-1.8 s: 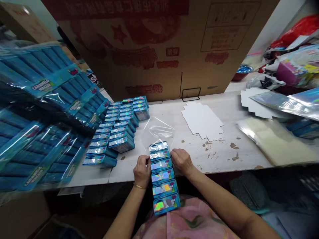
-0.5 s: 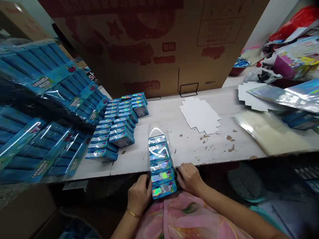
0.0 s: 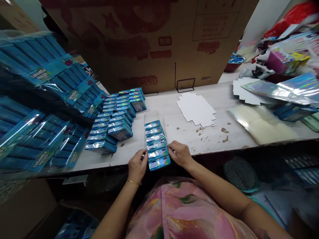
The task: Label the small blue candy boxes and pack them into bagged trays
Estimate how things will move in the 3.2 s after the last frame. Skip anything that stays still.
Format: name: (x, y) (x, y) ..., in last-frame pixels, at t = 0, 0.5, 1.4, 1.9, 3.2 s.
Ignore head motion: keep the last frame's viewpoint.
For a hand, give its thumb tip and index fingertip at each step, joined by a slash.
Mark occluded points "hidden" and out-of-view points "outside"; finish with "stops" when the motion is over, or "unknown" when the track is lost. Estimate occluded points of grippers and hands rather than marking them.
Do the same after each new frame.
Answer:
tray filled with blue candy boxes: (157, 145) (156, 134) (153, 128) (146, 136) (145, 143)
clear plastic bag: (156, 139) (155, 132) (153, 127) (146, 136) (145, 143)
left hand: (146, 153)/(147, 151) (147, 145)/(146, 144) (145, 144)/(143, 141) (118, 144)/(120, 144) (117, 150)/(128, 153)
right hand: (169, 147)/(168, 149) (164, 159)/(164, 160) (168, 143)/(167, 136) (145, 167)/(146, 168) (168, 138)/(166, 136)

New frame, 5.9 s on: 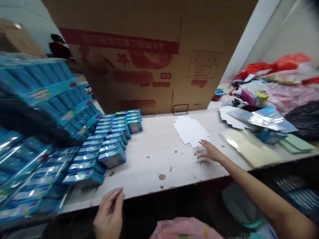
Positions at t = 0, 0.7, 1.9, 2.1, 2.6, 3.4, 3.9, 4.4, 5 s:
white and teal folding cardboard tray: (191, 131) (195, 131) (175, 163) (176, 169) (176, 169) (174, 165) (169, 162) (168, 161) (172, 159)
left hand: (124, 195)/(123, 190) (174, 193)/(176, 193) (162, 180)/(165, 179) (166, 185)/(167, 190) (170, 185)/(165, 190) (178, 181)/(175, 183) (179, 183)/(178, 184) (170, 180)/(172, 175) (177, 185)/(176, 180)
right hand: (198, 154)/(198, 143) (205, 141)/(205, 143) (183, 191)/(175, 187) (185, 203)/(177, 197) (191, 186)/(187, 185) (186, 201)/(179, 185) (187, 185)/(182, 184) (189, 180)/(187, 167) (187, 184)/(184, 168)

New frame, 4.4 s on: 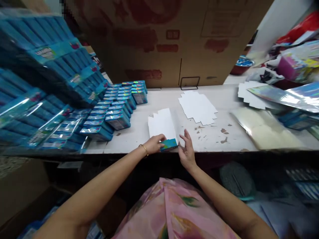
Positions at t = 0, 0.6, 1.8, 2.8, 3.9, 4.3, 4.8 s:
white and teal folding cardboard tray: (163, 128) (168, 127) (174, 142) (163, 128) (162, 126) stops
left hand: (164, 145)/(167, 142) (170, 150)/(170, 146) (157, 142)/(158, 133) (165, 146)/(165, 149) (166, 146)/(166, 149) (167, 142)/(168, 145) (164, 141)/(166, 139)
right hand: (180, 146)/(180, 135) (179, 151)/(179, 136) (173, 140)/(169, 136) (173, 145)/(173, 148) (175, 151)/(172, 151) (174, 143)/(172, 141) (175, 145)/(171, 137)

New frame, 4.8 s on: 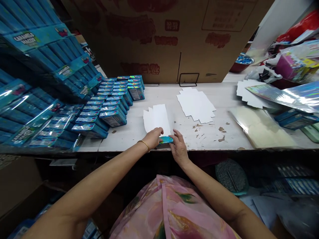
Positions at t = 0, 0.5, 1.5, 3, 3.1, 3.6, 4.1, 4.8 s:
white and teal folding cardboard tray: (158, 122) (160, 123) (156, 143) (160, 160) (160, 160) (160, 160) (160, 159) (159, 162)
left hand: (161, 139)/(163, 137) (161, 147)/(163, 146) (142, 133)/(141, 125) (152, 134)/(152, 130) (152, 135)/(150, 128) (155, 137)/(152, 132) (154, 136)/(150, 135) (152, 131)/(148, 139)
right hand: (173, 143)/(168, 136) (172, 145)/(166, 135) (156, 167)/(152, 165) (165, 133)/(159, 133) (164, 133)/(158, 130) (164, 133)/(157, 124) (163, 133)/(163, 119) (158, 131)/(160, 134)

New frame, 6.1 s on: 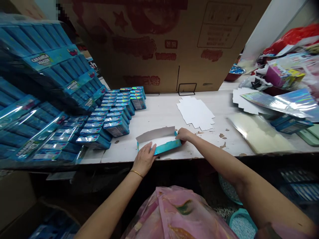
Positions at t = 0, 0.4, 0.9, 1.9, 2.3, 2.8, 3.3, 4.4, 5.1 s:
white and teal folding cardboard tray: (159, 141) (157, 142) (166, 150) (157, 148) (151, 143) (158, 144) (159, 147) (158, 151) (158, 151)
bunch of four blue candy boxes: (138, 99) (138, 99) (138, 99) (138, 99) (138, 99) (138, 99) (136, 98) (144, 107) (151, 116)
left hand: (157, 156)/(157, 146) (157, 154)/(154, 156) (148, 153)/(156, 145) (162, 159)/(158, 161) (152, 156)/(151, 158) (150, 139)/(148, 127) (143, 138)/(135, 127) (147, 111)/(131, 100) (156, 126)/(139, 106)
right hand: (176, 137)/(178, 137) (167, 153)/(167, 151) unknown

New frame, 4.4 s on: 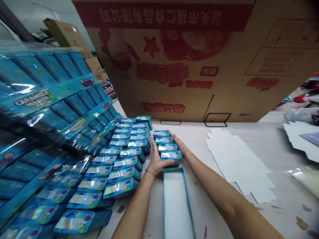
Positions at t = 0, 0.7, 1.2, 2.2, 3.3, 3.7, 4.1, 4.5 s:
white and teal folding cardboard tray: (177, 204) (177, 204) (177, 204) hidden (186, 233) stops
bunch of four blue candy boxes: (166, 147) (189, 191) (183, 196) (187, 225) outside stops
pair of blue candy boxes: (121, 185) (121, 185) (121, 185) (121, 185) (123, 194) (122, 192) (121, 188) outside
left hand: (173, 159)/(151, 137) (202, 227)/(169, 169) (189, 227)/(167, 180) unknown
right hand: (174, 132)/(165, 131) (202, 166)/(185, 156) (186, 172)/(184, 157) (171, 235)/(162, 193) (119, 209)/(117, 183) (120, 206)/(116, 183) (115, 211)/(116, 174) outside

